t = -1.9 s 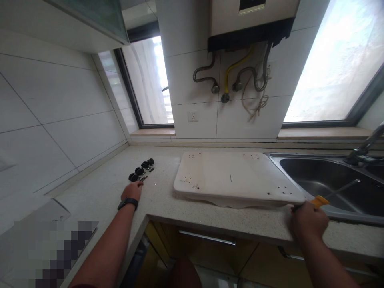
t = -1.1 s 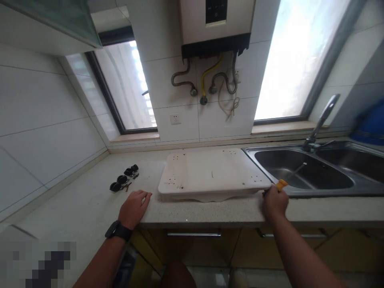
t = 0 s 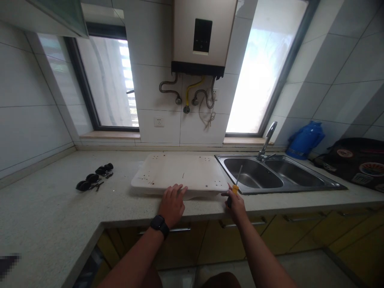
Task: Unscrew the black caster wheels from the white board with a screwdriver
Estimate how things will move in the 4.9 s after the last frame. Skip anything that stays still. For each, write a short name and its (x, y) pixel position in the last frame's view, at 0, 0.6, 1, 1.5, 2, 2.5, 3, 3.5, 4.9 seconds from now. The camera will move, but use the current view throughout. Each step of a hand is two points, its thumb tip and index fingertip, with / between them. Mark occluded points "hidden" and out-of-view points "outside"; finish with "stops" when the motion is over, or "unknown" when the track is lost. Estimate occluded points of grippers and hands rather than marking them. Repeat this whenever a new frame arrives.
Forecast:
white board: (182, 174) (175, 176) stops
yellow and black screwdriver: (235, 188) (224, 187) (216, 175) (209, 173) (206, 176) (206, 179) (196, 170) (193, 170) (193, 169)
left hand: (179, 201)/(188, 187) (167, 201)/(171, 188) stops
right hand: (228, 187)/(226, 186) (229, 195)/(229, 189) (222, 178)/(222, 171) (212, 171)/(217, 164) (210, 174)/(212, 167) (210, 180)/(209, 171) (190, 162)/(201, 156) (190, 164)/(192, 155) (187, 163)/(189, 155)

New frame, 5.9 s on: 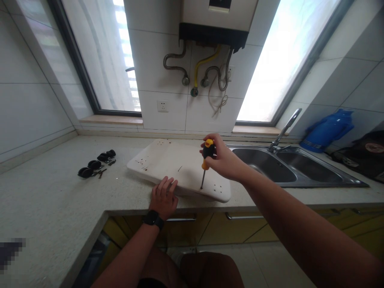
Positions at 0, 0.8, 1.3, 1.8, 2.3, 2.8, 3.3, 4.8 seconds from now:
right hand: (202, 158)/(203, 142) (199, 157)/(208, 144) (201, 158)/(207, 143) (205, 160)/(206, 140) (203, 157)/(208, 143) (202, 157)/(208, 143) (205, 158)/(208, 141) (204, 158)/(214, 145)

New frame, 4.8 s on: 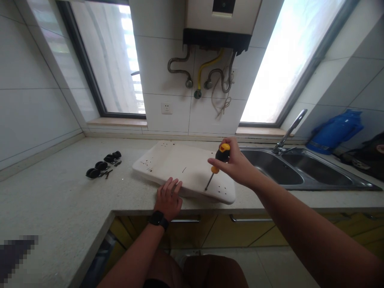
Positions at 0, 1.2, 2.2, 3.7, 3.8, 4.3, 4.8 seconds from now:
yellow and black screwdriver: (217, 166) (215, 167) (210, 167) stops
right hand: (210, 160)/(220, 147) (208, 157)/(218, 144) (204, 160)/(211, 145) (201, 162)/(210, 145) (203, 162)/(210, 143) (204, 163)/(212, 143) (203, 165)/(209, 142)

